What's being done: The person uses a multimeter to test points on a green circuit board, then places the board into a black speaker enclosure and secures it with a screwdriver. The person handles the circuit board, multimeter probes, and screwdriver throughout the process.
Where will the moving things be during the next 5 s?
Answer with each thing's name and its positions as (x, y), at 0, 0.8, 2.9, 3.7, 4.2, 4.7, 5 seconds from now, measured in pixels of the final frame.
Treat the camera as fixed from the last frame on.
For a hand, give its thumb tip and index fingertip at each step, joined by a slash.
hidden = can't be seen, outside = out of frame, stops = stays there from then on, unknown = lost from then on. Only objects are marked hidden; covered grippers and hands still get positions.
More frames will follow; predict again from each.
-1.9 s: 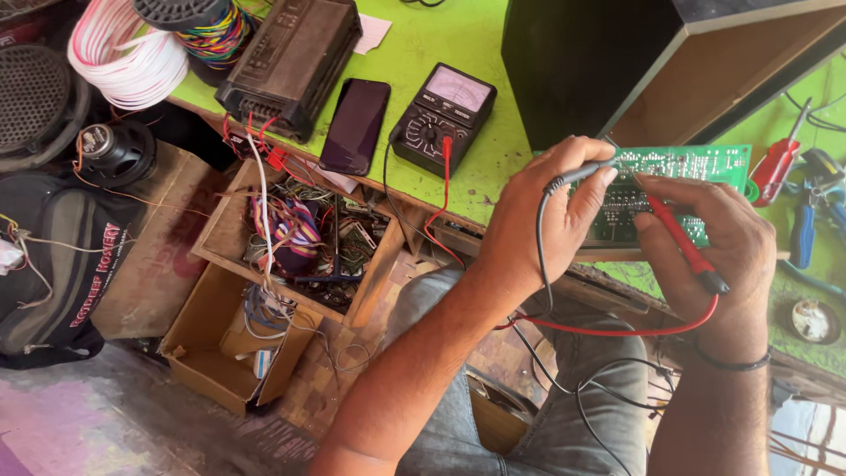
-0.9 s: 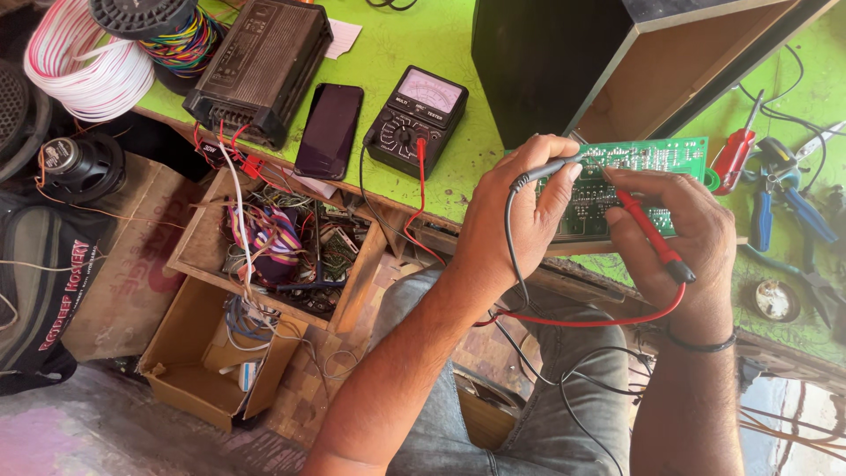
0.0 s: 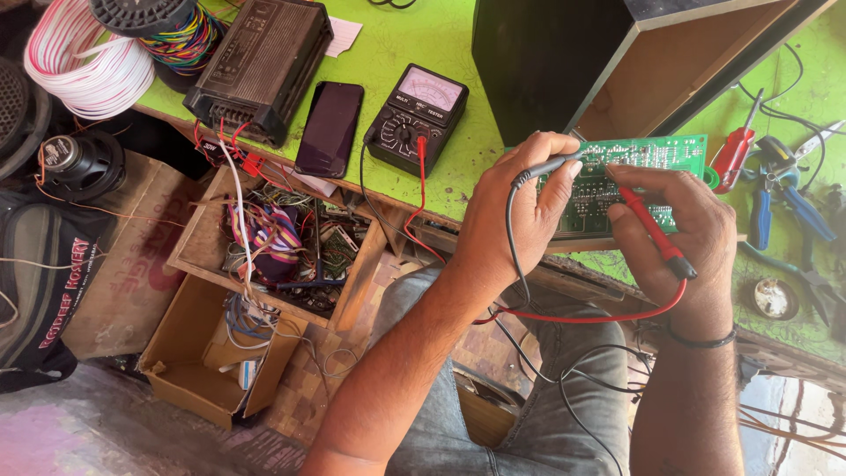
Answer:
black multimeter probe: (547, 167) (547, 169) (591, 177) (587, 190) (536, 167) (550, 182) (555, 169)
red multimeter probe: (650, 226) (652, 228) (628, 219) (625, 221) (650, 242) (635, 215) (622, 196)
green circuit board on speaker back panel: (619, 186) (619, 186) (619, 186) (619, 186) (619, 186) (617, 173) (607, 157)
right hand: (617, 215)/(621, 178) (616, 215)/(622, 181) (592, 174)/(602, 163) (605, 181)/(606, 155) (632, 190)/(637, 153) (619, 173)/(639, 162) (621, 156)/(633, 147)

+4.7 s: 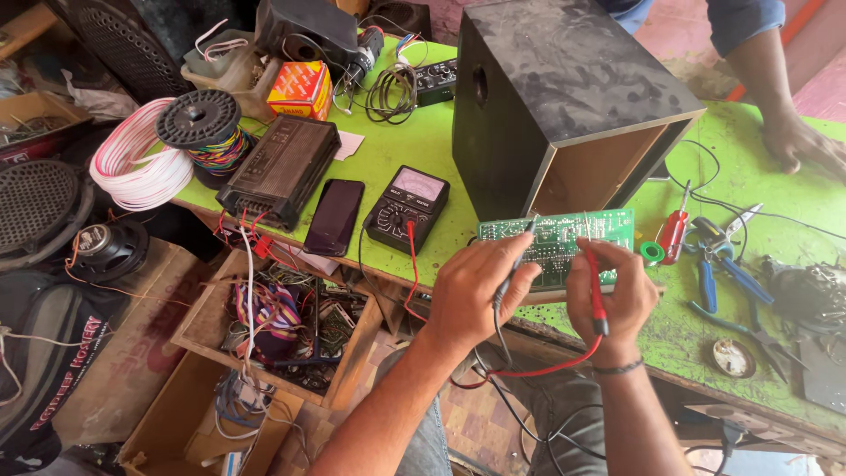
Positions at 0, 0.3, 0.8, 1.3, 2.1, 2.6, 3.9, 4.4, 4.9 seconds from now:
black multimeter probe: (516, 260) (518, 250) (508, 247) (534, 257) (515, 273) (503, 268) (518, 280) (521, 289) (521, 289)
red multimeter probe: (596, 288) (584, 272) (584, 294) (601, 318) (601, 310) (592, 318) (592, 317) (592, 323) (590, 324)
green circuit board on speaker back panel: (558, 251) (550, 239) (558, 251) (568, 262) (571, 275) stops
left hand: (531, 260)/(523, 230) (543, 270)/(522, 227) (527, 241)/(522, 212) (551, 251)/(548, 220) (533, 266)/(539, 249) (522, 266)/(523, 250) (535, 279)/(537, 259) (534, 289)/(537, 267) unknown
right hand: (578, 252)/(593, 243) (578, 238)/(586, 230) (570, 249)/(572, 252) (599, 262)/(597, 261) (580, 290)/(587, 275) (568, 300)/(575, 275) stops

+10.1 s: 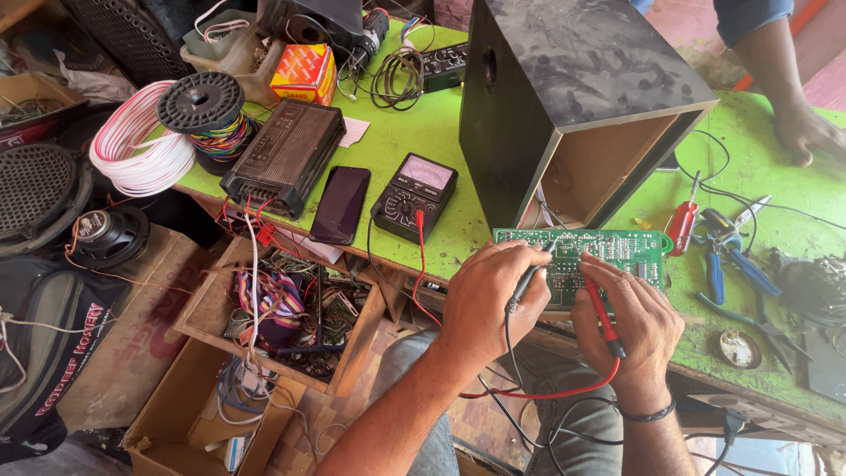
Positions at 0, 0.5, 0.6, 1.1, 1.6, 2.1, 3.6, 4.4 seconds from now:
left hand: (539, 277)/(542, 256) (540, 276)/(542, 256) (540, 276)/(542, 256) (539, 277)/(543, 256) (544, 279)/(549, 259) (556, 283)/(560, 259) (558, 288)/(560, 265) (554, 281)/(559, 264)

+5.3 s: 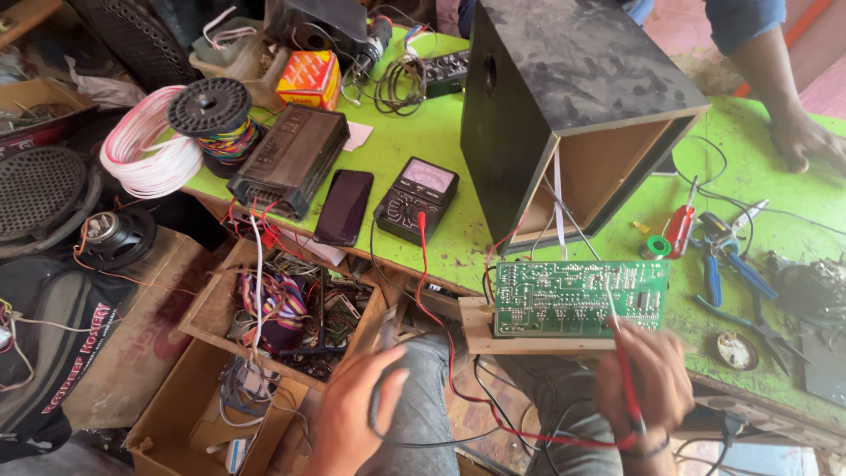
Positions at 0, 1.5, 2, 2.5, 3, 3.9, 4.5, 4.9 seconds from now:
green circuit board on speaker back panel: (579, 299) (621, 205) (607, 184) (616, 194) (623, 191) (615, 180) (625, 199) (629, 204)
left hand: (395, 381)/(392, 358) (548, 287)/(540, 272) (527, 234)/(515, 192) (574, 207)/(573, 167) (580, 203)/(587, 172) (573, 178)/(597, 118) (591, 178)/(582, 147) (598, 186)/(572, 165)
right hand: (606, 353)/(623, 334) (770, 195)/(722, 169) (673, 160)/(650, 176) (697, 188)/(667, 158) (706, 184)/(673, 165) (530, 233)/(659, 182) (596, 231)/(601, 217) (602, 237)/(604, 230)

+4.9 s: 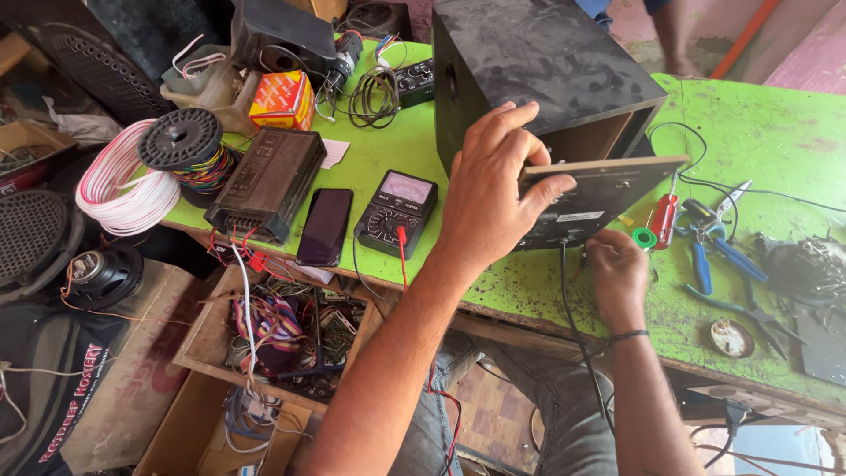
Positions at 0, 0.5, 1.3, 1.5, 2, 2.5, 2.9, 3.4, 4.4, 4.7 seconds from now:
green circuit board on speaker back panel: (591, 201) (589, 223) (592, 218) (594, 214) (588, 194) (591, 192) (595, 191) (593, 190) (578, 178) (572, 180)
left hand: (568, 184)/(540, 165) (559, 203)/(525, 180) (564, 197)/(527, 179) (564, 195)/(527, 178) (555, 188)/(527, 179) (554, 181)/(530, 176) (569, 181)/(539, 178) (568, 179)/(541, 171) (552, 163)/(541, 113) (549, 153)/(534, 116)
right hand: (586, 232)/(587, 225) (601, 201)/(598, 182) (689, 200)/(637, 166) (662, 205)/(614, 191) (569, 211)/(577, 199) (563, 217)/(590, 211) (572, 215)/(587, 204) (569, 212)/(587, 207) (551, 210)/(575, 207) (663, 146)/(671, 117)

